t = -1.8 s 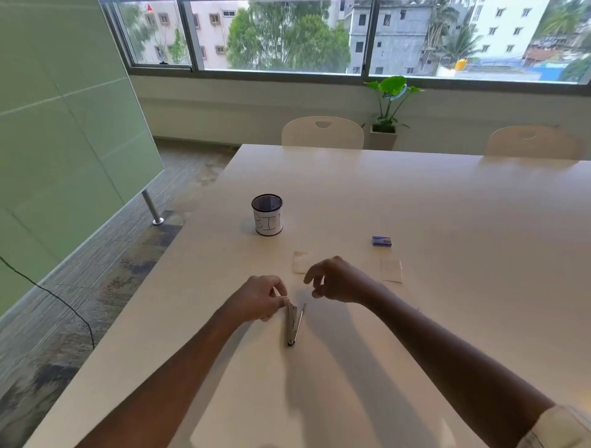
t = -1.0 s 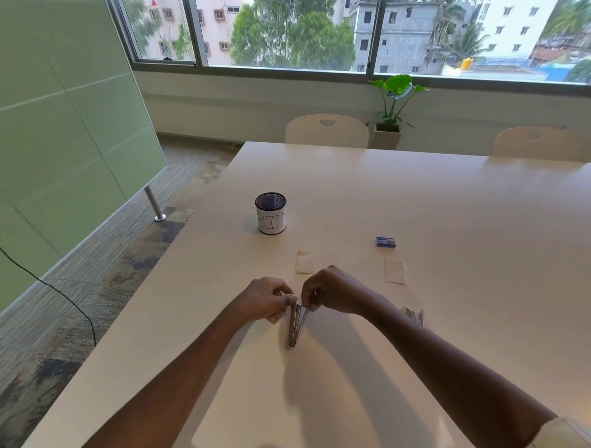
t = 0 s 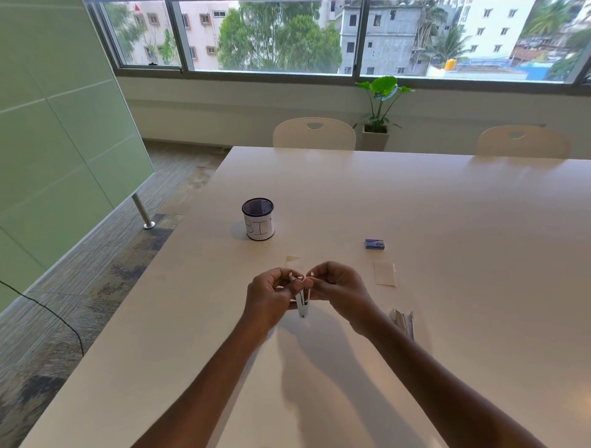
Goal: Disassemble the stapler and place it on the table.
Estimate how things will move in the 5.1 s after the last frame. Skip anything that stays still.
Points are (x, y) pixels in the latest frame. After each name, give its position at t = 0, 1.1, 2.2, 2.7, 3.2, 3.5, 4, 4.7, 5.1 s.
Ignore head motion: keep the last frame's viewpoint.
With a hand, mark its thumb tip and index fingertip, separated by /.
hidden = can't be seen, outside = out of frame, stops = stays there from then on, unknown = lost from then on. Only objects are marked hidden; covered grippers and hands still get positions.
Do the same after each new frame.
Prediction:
small silver stapler: (302, 297) (313, 279) (313, 321) (315, 322) (308, 321) (308, 319) (300, 324) (298, 317) (297, 318)
left hand: (308, 282)/(303, 279) (294, 293)/(305, 284) (313, 300)/(326, 299) (313, 301)/(325, 299) (306, 301)/(316, 300) (305, 302)/(314, 297) (312, 301)/(322, 304) (288, 331)/(290, 315) (291, 320)/(284, 303)
right hand: (307, 282)/(309, 280) (346, 264)/(337, 261) (323, 284)/(315, 277) (323, 295)/(317, 290) (322, 298)/(315, 297) (315, 296)/(310, 292) (321, 295)/(310, 287) (320, 314)/(313, 308) (322, 315)/(317, 299)

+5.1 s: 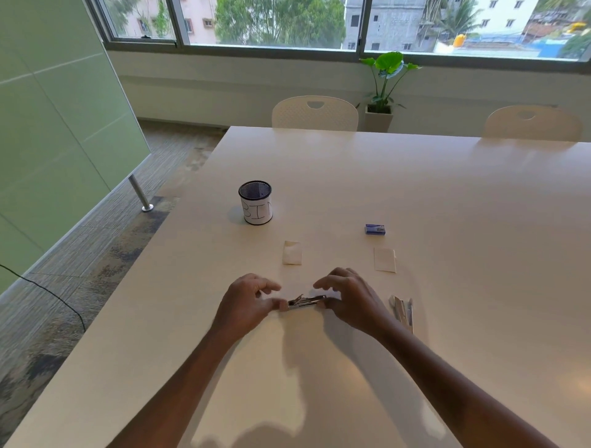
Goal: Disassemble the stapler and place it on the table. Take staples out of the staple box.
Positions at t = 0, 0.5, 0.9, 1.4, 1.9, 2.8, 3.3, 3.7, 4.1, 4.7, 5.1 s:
small silver stapler: (295, 303) (313, 307) stops
left hand: (288, 306)/(281, 289) (311, 246)/(310, 245) (366, 237)/(363, 235) (373, 231)/(367, 217) (370, 232)/(371, 222) (366, 233)/(367, 222) stops
right hand: (320, 301)/(315, 285) (381, 261)/(378, 254) (401, 243)/(399, 235) (387, 238)/(389, 224) (386, 237)/(384, 226) (392, 234)/(389, 229) (392, 231)/(391, 230) (390, 227)/(392, 229) (389, 227)/(391, 231) (389, 231)/(392, 230) (391, 232)/(387, 228)

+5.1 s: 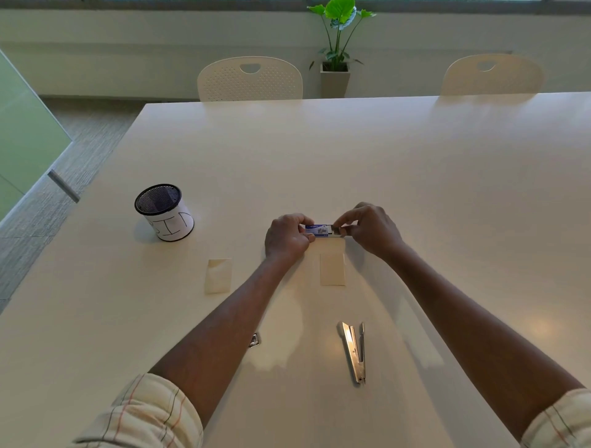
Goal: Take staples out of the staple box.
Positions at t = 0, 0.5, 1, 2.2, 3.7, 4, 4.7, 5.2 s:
small strip of staples: hidden hidden hidden (348, 231) hidden hidden (300, 236) (258, 261)
left hand: (310, 238)/(311, 223) (310, 237)/(311, 223) (311, 238)/(311, 223) (310, 237)/(311, 223) (309, 235)/(311, 223) (309, 235)/(312, 222) (290, 240)/(292, 245) (253, 262)/(259, 272)
right hand: (340, 231)/(335, 227) (346, 237)/(345, 231) (352, 236)/(348, 237) (348, 231)/(334, 230) (329, 233)/(334, 234) (330, 232)/(330, 232) (306, 237)/(305, 231) (262, 263)/(263, 257)

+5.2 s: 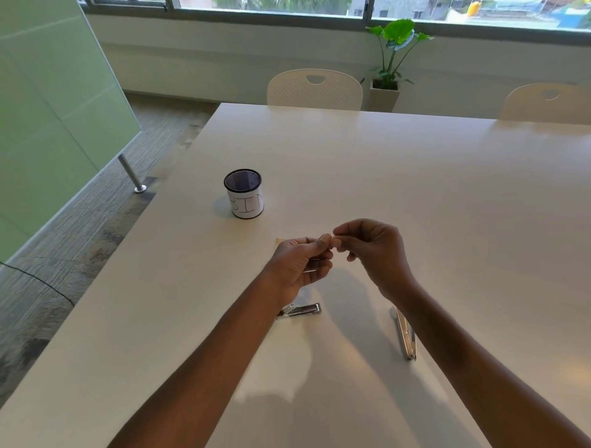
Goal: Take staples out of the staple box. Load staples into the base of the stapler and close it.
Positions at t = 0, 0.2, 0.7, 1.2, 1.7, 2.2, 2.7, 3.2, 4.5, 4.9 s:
small silver stapler: (290, 311) (290, 311) (290, 311) (288, 308) (288, 307) (292, 299) (292, 305) (297, 305) stops
small strip of staples: (333, 237) (321, 245) (308, 273) hidden hidden hidden hidden hidden hidden hidden
left hand: (330, 237)/(332, 248) (321, 246)/(323, 255) (297, 269)/(298, 276) (284, 324)/(281, 302) (284, 319)/(284, 308) (279, 310)/(284, 301) (281, 314)/(283, 306) (281, 314)/(292, 305) (297, 346)/(291, 294) (289, 327)/(283, 302)
right hand: (337, 240)/(338, 235) (325, 249)/(327, 244) (312, 280)/(312, 271) (301, 311)/(299, 302) (293, 317)/(292, 304) (301, 314)/(299, 298) (305, 326)/(304, 309) (306, 324)/(305, 308) (295, 326)/(294, 300) (295, 327)/(294, 306)

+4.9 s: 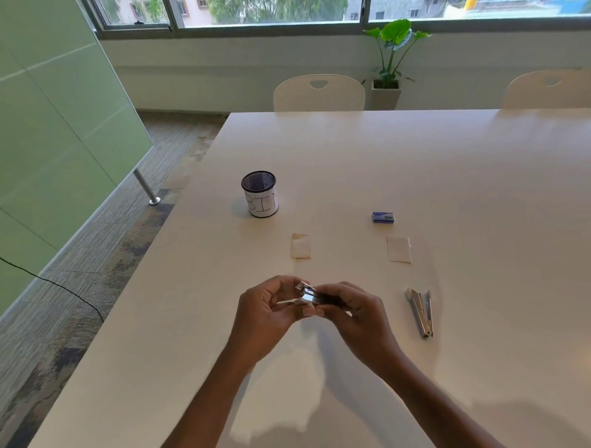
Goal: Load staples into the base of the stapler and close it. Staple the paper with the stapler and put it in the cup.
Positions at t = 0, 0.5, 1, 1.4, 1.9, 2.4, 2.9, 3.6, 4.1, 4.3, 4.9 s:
small silver stapler: (318, 297) (319, 293) (328, 277) (323, 244) (315, 236) (315, 228) (312, 229) (317, 247) (325, 255) (331, 255) (336, 252)
small beige paper slip: (301, 246) (301, 246) (301, 246) (301, 246) (300, 245) (300, 245) (295, 244) (298, 258) (302, 264) stops
left hand: (312, 308)/(305, 286) (314, 305)/(306, 276) (302, 276)/(300, 256) (289, 248)/(288, 231) (297, 251)/(295, 231) (298, 252)/(294, 234) (298, 252)/(294, 233) (290, 260)/(293, 243) (295, 267)/(302, 254) (299, 265)/(303, 258) (303, 264)/(306, 258)
right hand: (317, 309)/(316, 290) (313, 307)/(315, 284) (309, 279)/(311, 282) (312, 247)/(313, 250) (313, 244)/(308, 245) (311, 233)/(314, 243) (305, 241)/(305, 240) (302, 261)/(301, 246) (310, 268)/(308, 257) (312, 264)/(313, 255) (315, 260)/(315, 261)

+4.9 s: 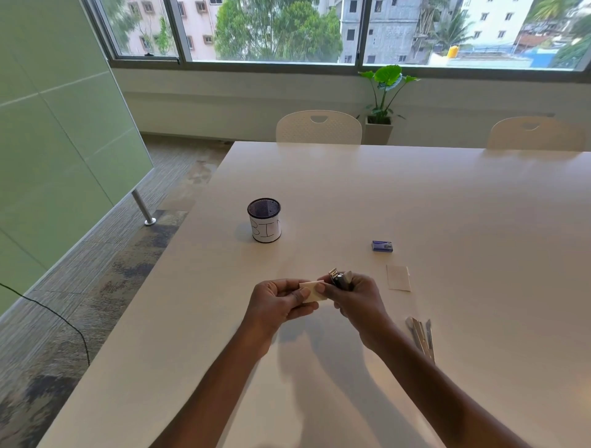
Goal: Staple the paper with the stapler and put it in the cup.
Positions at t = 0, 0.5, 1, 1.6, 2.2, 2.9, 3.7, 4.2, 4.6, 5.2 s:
small silver stapler: (341, 279) (335, 282) (337, 280) (345, 288) (332, 296) (327, 304) (326, 300) (325, 299) (327, 299) (328, 303)
small beige paper slip: (313, 291) (313, 297) (317, 300) (313, 286) (309, 280) (317, 284) (316, 282) (314, 281) (317, 280) (308, 279)
left hand: (309, 291)/(312, 284) (311, 290)/(312, 288) (312, 293)/(313, 290) (308, 284)/(309, 282) (304, 280)/(305, 277) (309, 290)/(308, 279) (326, 291)/(321, 273) (319, 288)/(318, 271) (298, 277)/(306, 274) (291, 274)/(293, 277)
right hand: (320, 286)/(320, 287) (318, 291)/(319, 296) (321, 291)/(321, 295) (334, 269)/(326, 285) (322, 291)/(317, 279) (315, 297)/(314, 287) (317, 288)/(312, 281) (311, 286)/(310, 281) (313, 286)/(312, 283) (320, 289)/(312, 284)

